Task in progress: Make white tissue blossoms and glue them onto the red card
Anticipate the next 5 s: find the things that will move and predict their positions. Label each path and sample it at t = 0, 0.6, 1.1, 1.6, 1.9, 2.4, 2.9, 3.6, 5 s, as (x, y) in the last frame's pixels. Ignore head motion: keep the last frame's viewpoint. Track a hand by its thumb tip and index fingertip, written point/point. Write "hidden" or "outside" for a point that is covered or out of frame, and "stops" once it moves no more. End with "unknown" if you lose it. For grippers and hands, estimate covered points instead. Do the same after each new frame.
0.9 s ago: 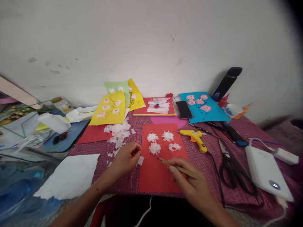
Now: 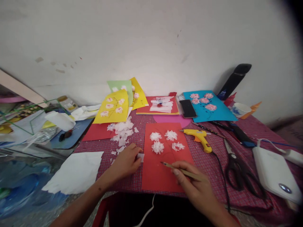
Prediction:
thin wooden pencil-like stick: (183, 171) (179, 174) (184, 172) (183, 171) (187, 170) (194, 172) (197, 148) (196, 145) (210, 157)
small white tissue square: (141, 157) (148, 160) (161, 161) (162, 166) (164, 166) (175, 171) (178, 159) (182, 146) hidden
left hand: (140, 157)/(141, 157) (145, 159)/(144, 161) (159, 161)/(158, 160) (161, 167)/(161, 162) (164, 167)/(163, 163) (175, 171)/(173, 168) (178, 152)/(187, 151) (172, 151)/(181, 149) (159, 164)/(165, 164)
right hand: (175, 169)/(171, 169) (174, 173)/(169, 173) (177, 170)/(172, 170) (178, 170)/(174, 169) (180, 167)/(176, 167) (190, 176)/(186, 177) (193, 148)/(191, 151) (190, 146)/(187, 148) (198, 155)/(197, 156)

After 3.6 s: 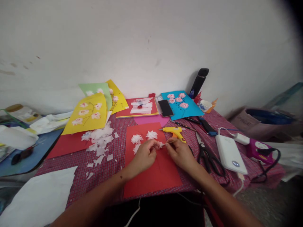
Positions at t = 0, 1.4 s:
thin wooden pencil-like stick: (172, 142) (184, 151)
left hand: (153, 151)/(160, 148) (139, 167)/(146, 166)
right hand: (168, 144)/(166, 146) (174, 151)/(174, 152)

